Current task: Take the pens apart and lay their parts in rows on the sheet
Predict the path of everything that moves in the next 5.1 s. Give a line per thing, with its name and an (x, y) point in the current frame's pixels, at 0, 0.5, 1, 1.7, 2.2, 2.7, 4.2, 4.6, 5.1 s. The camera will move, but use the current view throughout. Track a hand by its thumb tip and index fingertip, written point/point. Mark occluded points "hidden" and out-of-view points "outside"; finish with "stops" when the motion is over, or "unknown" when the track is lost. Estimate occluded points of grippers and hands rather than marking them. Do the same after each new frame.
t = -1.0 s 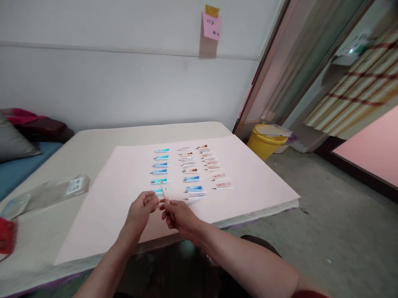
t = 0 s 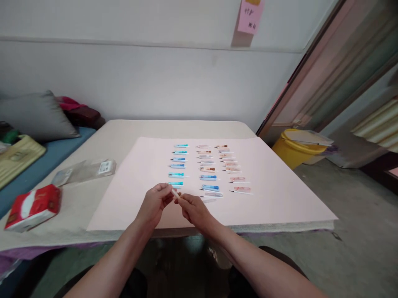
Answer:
pink patterned pen barrel: (175, 195) (175, 195) (176, 192) (175, 192) (176, 192) (173, 193) (162, 185) (153, 182) (166, 188)
left hand: (171, 186)/(172, 186) (174, 188)/(174, 189) (174, 187)/(175, 185) (174, 187)/(175, 189) (175, 188)/(177, 187) (175, 188)/(173, 192) (163, 183)/(162, 184) (154, 180)/(154, 180) (166, 186)/(167, 186)
right hand: (179, 198)/(176, 205) (179, 198)/(176, 205) (179, 197)/(178, 206) (179, 198)/(179, 206) (180, 196)/(179, 206) (179, 198)/(181, 207) (180, 199)/(173, 195) stops

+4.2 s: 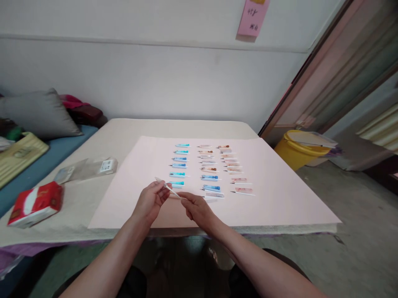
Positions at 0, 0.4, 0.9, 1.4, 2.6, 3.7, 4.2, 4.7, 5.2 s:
pink patterned pen barrel: (164, 185) (155, 181) (168, 188) (175, 192) (182, 200) (176, 205) (170, 202) stops
thin white pen refill: (175, 194) (173, 192) (176, 189) (177, 189) (180, 196) (177, 206) (169, 204) stops
left hand: (165, 182)/(164, 183) (156, 179)/(156, 179) (168, 185)/(169, 185) (177, 191)/(177, 190) (183, 197)/(183, 200) (180, 203)/(179, 205) (176, 203)/(175, 202) (173, 204)/(171, 203) (157, 197)/(157, 192)
right hand: (182, 199)/(175, 194) (182, 199)/(176, 195) (184, 197)/(177, 192) (185, 198)/(178, 189) (186, 194)/(184, 193) (181, 205)/(177, 204) (176, 204)/(169, 202) (185, 203)/(180, 199) (183, 207)/(182, 203)

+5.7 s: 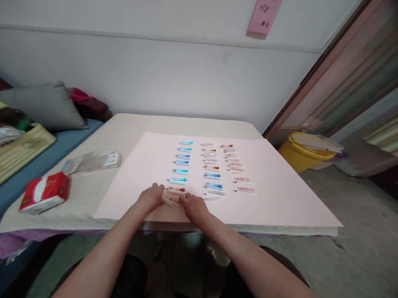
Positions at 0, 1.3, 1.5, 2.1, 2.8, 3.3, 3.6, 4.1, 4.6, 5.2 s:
left hand: (160, 200)/(163, 193) (172, 206)/(168, 194) (170, 205)/(168, 193) (171, 188)/(172, 187) (174, 188)/(173, 189) (172, 181)/(172, 182) (164, 182)/(165, 182) (167, 186)/(169, 183) (115, 239)/(119, 227) (105, 260)/(103, 261)
right hand: (184, 202)/(182, 201) (199, 208)/(195, 209) (196, 211)/(192, 211) (195, 204)/(191, 201) (195, 203)/(192, 202) (196, 205)/(192, 203) (204, 227)/(199, 222) (273, 285)/(262, 269) (280, 293)/(267, 278) outside

